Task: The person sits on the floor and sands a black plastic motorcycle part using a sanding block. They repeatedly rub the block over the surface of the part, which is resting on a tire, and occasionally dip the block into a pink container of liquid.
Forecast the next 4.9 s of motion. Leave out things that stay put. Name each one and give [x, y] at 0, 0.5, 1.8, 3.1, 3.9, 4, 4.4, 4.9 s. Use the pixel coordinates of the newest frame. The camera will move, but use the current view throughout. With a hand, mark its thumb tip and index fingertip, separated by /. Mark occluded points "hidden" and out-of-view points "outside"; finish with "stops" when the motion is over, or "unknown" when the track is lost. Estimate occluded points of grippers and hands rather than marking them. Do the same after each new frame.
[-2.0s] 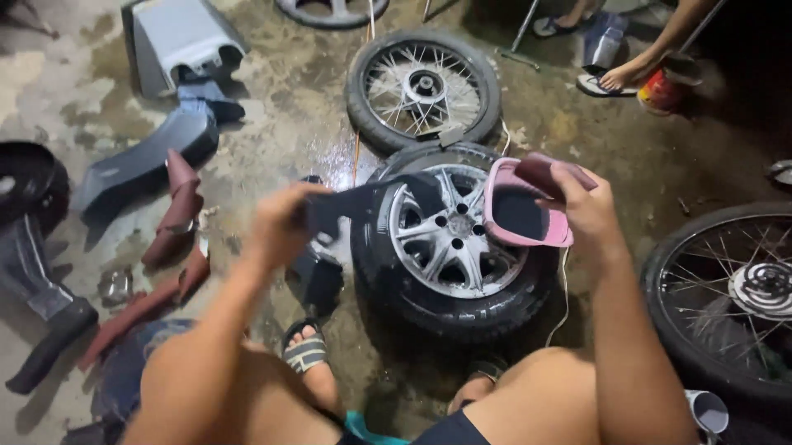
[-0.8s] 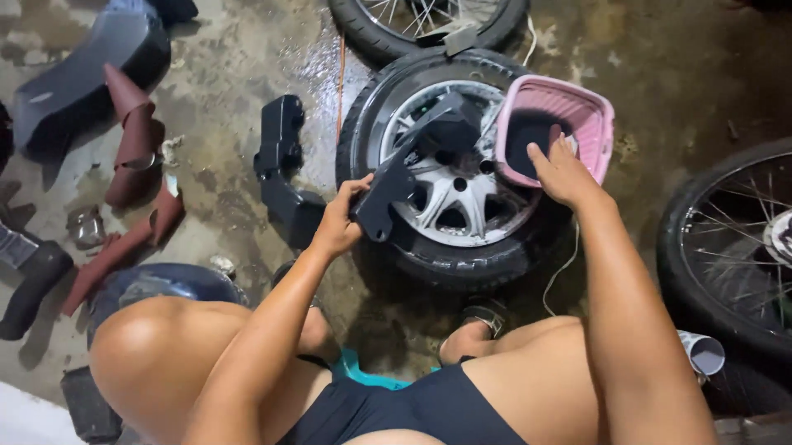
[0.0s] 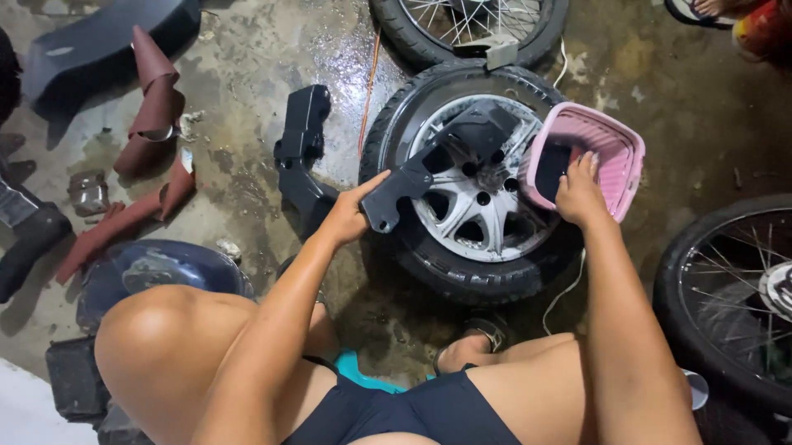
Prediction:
reddish-brown sanding block: [579, 158] [579, 155] [437, 166] [455, 158] [451, 178] [444, 180] stops
right hand: [563, 180]/[578, 160] [553, 182]/[567, 152] [377, 220]/[423, 173] [409, 171]/[460, 144] [432, 179]/[454, 167] [431, 178]/[444, 168] stops

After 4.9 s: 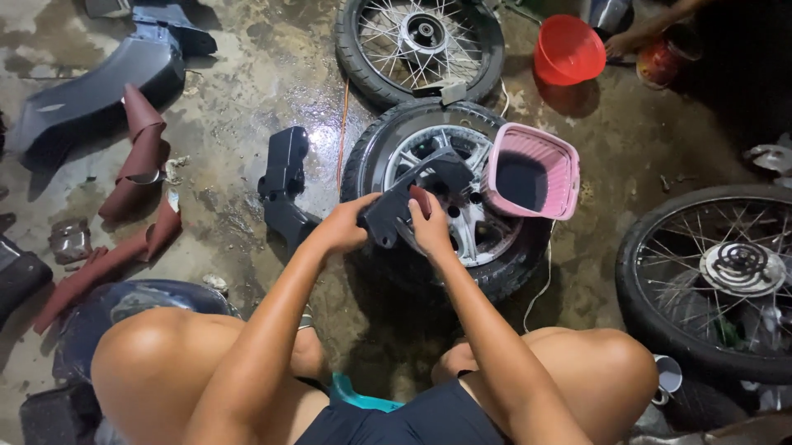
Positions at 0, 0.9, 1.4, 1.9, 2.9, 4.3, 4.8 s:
black plastic motorcycle part: [406, 190] [364, 226] [360, 245] [353, 254] [355, 244] stops
reddish-brown sanding block: [420, 200] [382, 230] [383, 243] [373, 226] [370, 216] [387, 210] [404, 202]
left hand: [359, 235]/[386, 193] [296, 258]/[338, 215] [308, 270]/[331, 237] [312, 264]/[328, 232] [315, 261]/[325, 228] [321, 256]/[330, 231] [321, 257]/[332, 232]
right hand: [408, 198]/[416, 189] [371, 226]/[373, 212] [367, 272]/[381, 231] [352, 297]/[361, 216] [346, 281]/[359, 210] [367, 282]/[375, 213] [383, 269]/[392, 201]

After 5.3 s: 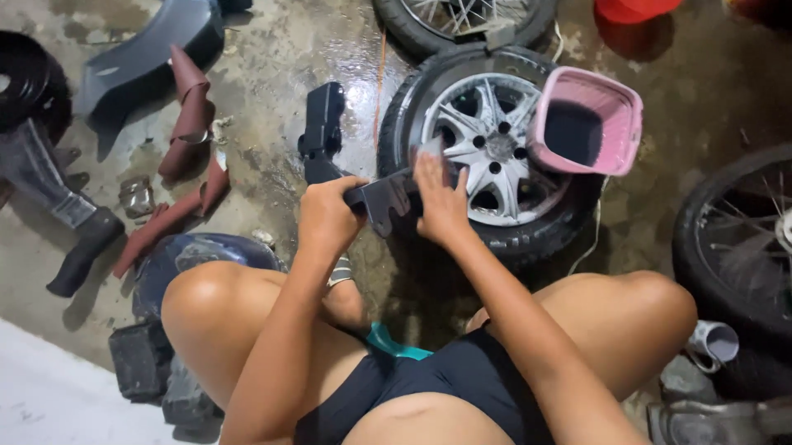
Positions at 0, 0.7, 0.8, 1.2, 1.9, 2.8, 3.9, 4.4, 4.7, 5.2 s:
reddish-brown sanding block: [428, 158] [424, 167] [435, 155] [434, 157] [413, 167] [423, 160] [424, 162] [428, 158] [418, 163] [430, 158]

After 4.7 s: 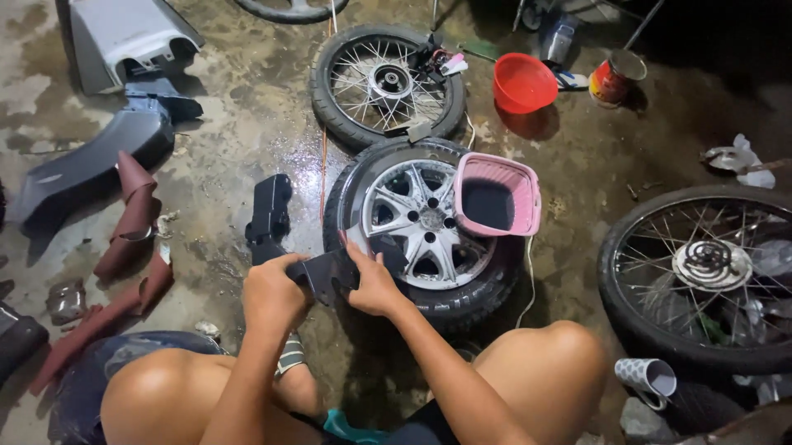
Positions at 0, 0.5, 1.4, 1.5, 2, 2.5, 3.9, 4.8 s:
reddish-brown sanding block: [354, 244] [365, 238] [381, 233] [377, 234] [358, 245] [395, 238] [398, 237] [384, 246]
right hand: [347, 294]/[348, 248] [370, 292]/[358, 240] [382, 288]/[372, 235] [373, 288]/[367, 238] [360, 297]/[350, 246] [381, 289]/[385, 237] [370, 284]/[387, 232] [364, 300]/[374, 245]

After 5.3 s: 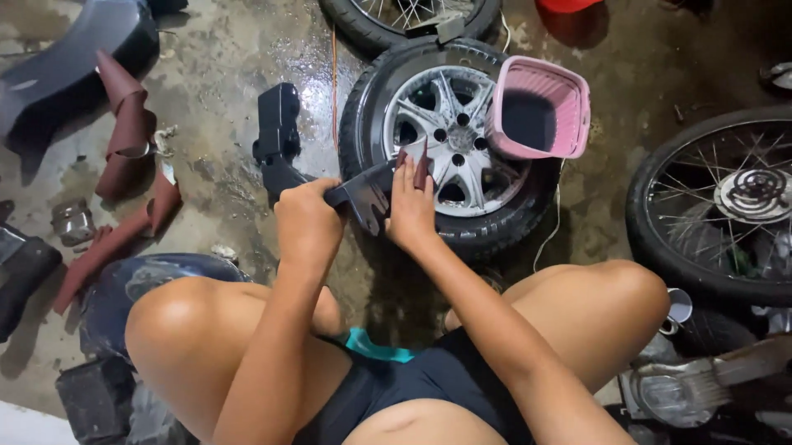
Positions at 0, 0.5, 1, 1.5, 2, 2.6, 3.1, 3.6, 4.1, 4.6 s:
black plastic motorcycle part: [372, 190] [376, 190] [376, 188] [364, 181] [369, 168] [368, 165] [368, 163] [366, 166] [369, 171] [363, 179]
reddish-brown sanding block: [413, 163] [419, 172] [431, 177] [520, 103] [517, 128] [538, 110] [514, 100] [429, 167] [440, 166] [424, 176]
left hand: [336, 205]/[339, 184] [337, 205]/[339, 185] [333, 206]/[340, 184] [292, 194]/[315, 177] [296, 173]/[318, 155] [299, 176]/[316, 158] [310, 173]/[317, 150] [308, 174]/[320, 161] [318, 185]/[323, 172] [307, 195]/[312, 172]
right hand: [390, 224]/[403, 165] [401, 232]/[409, 172] [411, 230]/[422, 180] [506, 112]/[519, 95] [498, 124]/[511, 127] [500, 117]/[525, 111] [473, 149]/[498, 114] [427, 208]/[416, 182] [438, 189]/[426, 166] [423, 225]/[415, 186]

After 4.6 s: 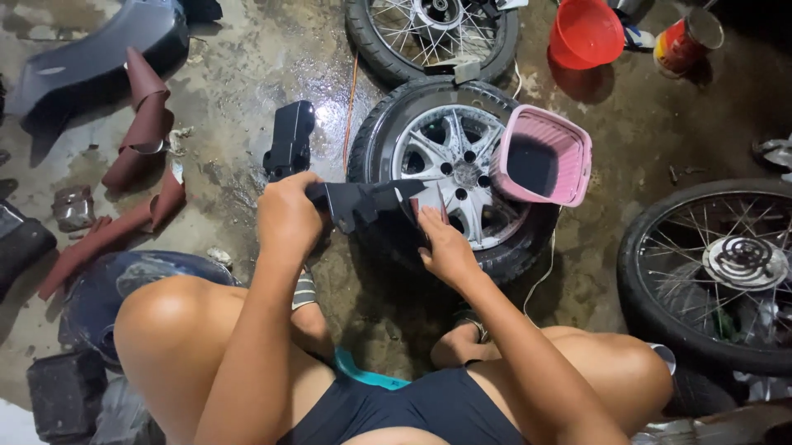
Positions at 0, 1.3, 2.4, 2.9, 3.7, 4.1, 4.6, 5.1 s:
black plastic motorcycle part: [370, 201] [376, 200] [389, 197] [382, 202] stops
left hand: [314, 211]/[322, 190] [318, 211]/[329, 187] [335, 209]/[348, 195] [326, 214]/[337, 199] [332, 212]/[338, 202] [329, 203]/[341, 197] [330, 209]/[340, 201] [326, 201]/[339, 200]
right hand: [421, 252]/[418, 214] [408, 253]/[406, 198] [400, 250]/[418, 192] [394, 255]/[416, 197] [394, 244]/[427, 188] [383, 259]/[412, 202] [386, 257]/[413, 204] [378, 258]/[417, 208]

